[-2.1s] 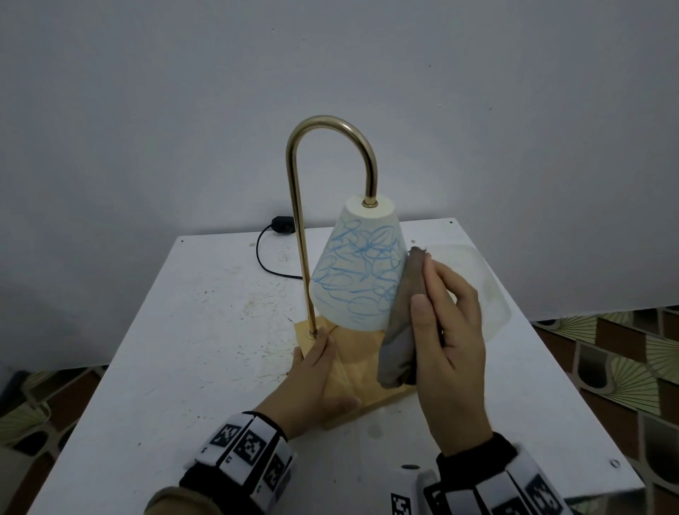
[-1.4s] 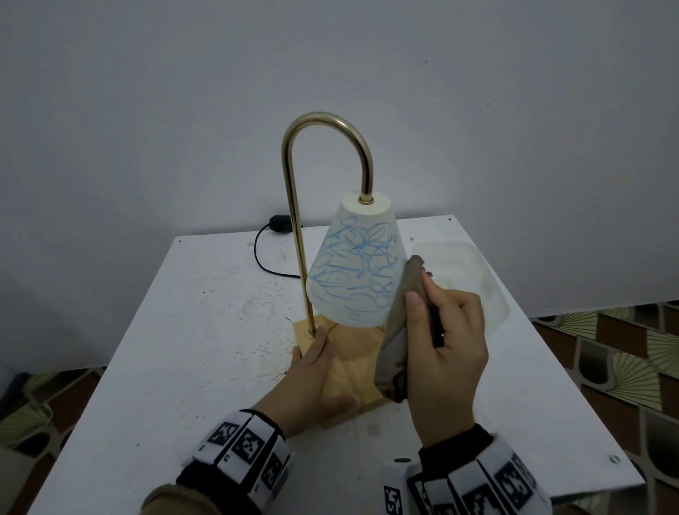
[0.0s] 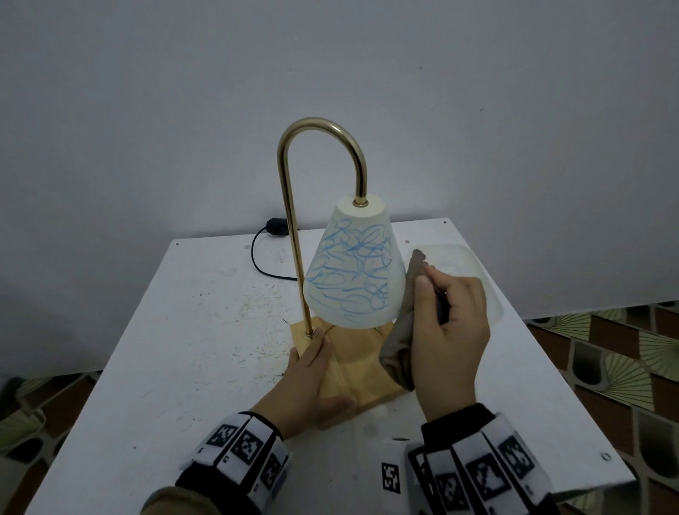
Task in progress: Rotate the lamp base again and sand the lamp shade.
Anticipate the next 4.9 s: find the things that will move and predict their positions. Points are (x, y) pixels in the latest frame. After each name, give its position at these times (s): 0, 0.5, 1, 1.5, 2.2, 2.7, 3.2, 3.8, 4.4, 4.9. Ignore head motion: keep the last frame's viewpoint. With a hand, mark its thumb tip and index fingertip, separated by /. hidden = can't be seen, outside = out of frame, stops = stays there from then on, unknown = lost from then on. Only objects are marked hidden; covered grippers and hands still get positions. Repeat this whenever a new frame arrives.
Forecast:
folded gray-brown sandpaper: (404, 321) (404, 324) (402, 331) (398, 337) (409, 324) (394, 325) (386, 293) (384, 293) (388, 288) (401, 291)
right hand: (423, 282)/(420, 268) (421, 285)/(416, 273) (423, 294)/(419, 282) (413, 300)/(405, 282) (422, 282)/(415, 267) (411, 286)/(404, 266) (405, 250)/(397, 230) (401, 250)/(395, 230) (404, 245)/(396, 224) (416, 247)/(408, 230)

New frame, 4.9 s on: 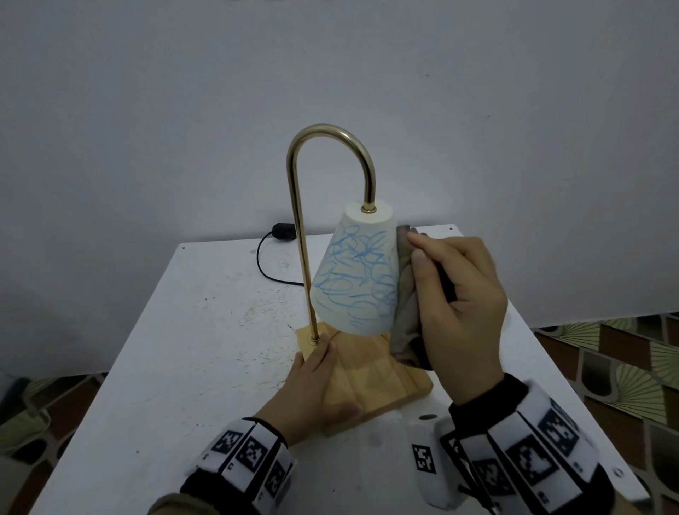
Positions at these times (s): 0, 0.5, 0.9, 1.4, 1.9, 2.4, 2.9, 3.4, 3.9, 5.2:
folded gray-brown sandpaper: (407, 298) (416, 314) (406, 335) (397, 331) (422, 333) (417, 360) (414, 360) (400, 367) (416, 325) (425, 290)
right hand: (423, 254)/(416, 237) (430, 271)/(421, 250) (413, 298)/(405, 273) (410, 293)/(402, 268) (431, 290)/(423, 272) (428, 320)/(421, 300) (429, 319)/(419, 300) (418, 328)/(407, 309) (431, 280)/(422, 269) (429, 237)/(415, 229)

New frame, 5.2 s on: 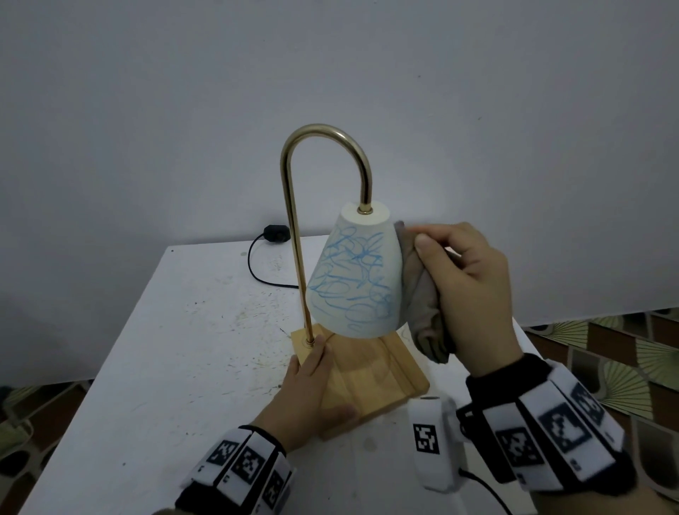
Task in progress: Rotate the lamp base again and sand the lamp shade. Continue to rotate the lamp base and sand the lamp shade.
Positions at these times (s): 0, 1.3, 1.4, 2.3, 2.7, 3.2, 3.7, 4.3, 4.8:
folded gray-brown sandpaper: (420, 293) (391, 369) (406, 367) (439, 291) (431, 299) (413, 306) (460, 283) (433, 306) (446, 310)
left hand: (360, 408)/(329, 341) (358, 409)/(328, 341) (360, 409)/(328, 341) (363, 408)/(332, 343) (364, 407)/(330, 340) (362, 407)/(328, 341) (355, 404)/(330, 336) (344, 406)/(336, 335) (354, 433)/(328, 353)
right hand: (424, 239)/(409, 232) (405, 321)/(395, 308) (421, 321)/(412, 308) (419, 244)/(403, 245) (431, 247)/(414, 240) (426, 257)/(410, 245) (461, 247)/(454, 236) (438, 292)/(432, 287) (393, 478)/(397, 374)

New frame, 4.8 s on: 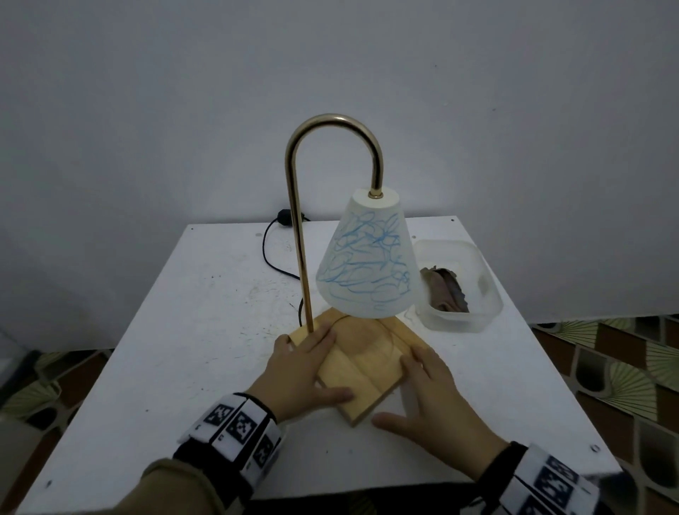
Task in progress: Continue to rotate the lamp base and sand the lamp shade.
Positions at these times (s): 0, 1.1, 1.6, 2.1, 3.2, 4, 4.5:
folded gray-brown sandpaper: (445, 290) (445, 290) (441, 289) (434, 287) (415, 289) (430, 310) (426, 294)
left hand: (353, 396)/(333, 328) (328, 370)/(322, 331) (334, 365)/(324, 325) (324, 354)/(325, 321) (346, 375)/(326, 320) (344, 374)/(327, 318) (343, 368)/(319, 311)
right hand: (385, 428)/(396, 349) (384, 416)/(390, 329) (445, 269)/(443, 265) (435, 285)/(438, 276) (422, 248)/(417, 226) (432, 268)/(423, 265) (433, 254)/(424, 244)

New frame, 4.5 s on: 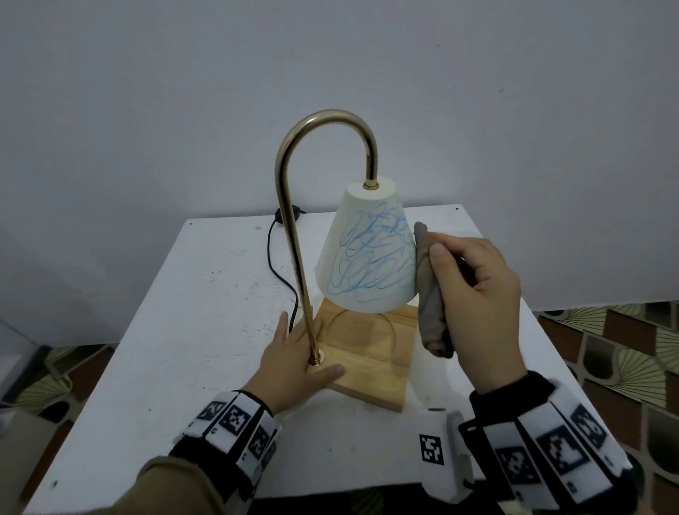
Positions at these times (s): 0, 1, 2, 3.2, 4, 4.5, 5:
folded gray-brown sandpaper: (430, 292) (431, 292) (429, 305) (412, 286) (416, 306) (408, 294) (407, 273)
right hand: (437, 249)/(426, 239) (435, 245)/(427, 245) (432, 264)/(426, 259) (425, 239)/(417, 235) (433, 263)/(425, 259) (429, 250)/(420, 246) (427, 225)/(417, 224)

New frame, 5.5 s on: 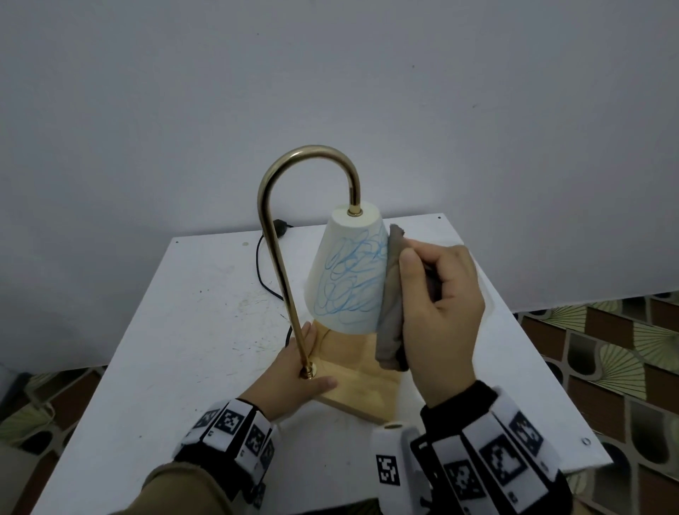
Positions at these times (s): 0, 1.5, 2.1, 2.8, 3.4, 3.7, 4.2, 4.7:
folded gray-brown sandpaper: (393, 299) (410, 296) (396, 282) (371, 270) (373, 267) (395, 283) (394, 299) (394, 319)
right hand: (410, 257)/(400, 252) (421, 252)/(412, 254) (415, 238)/(406, 234) (393, 229)/(386, 221) (393, 220)/(385, 210) (414, 239)/(402, 234) (413, 256)/(401, 247) (409, 278)/(401, 267)

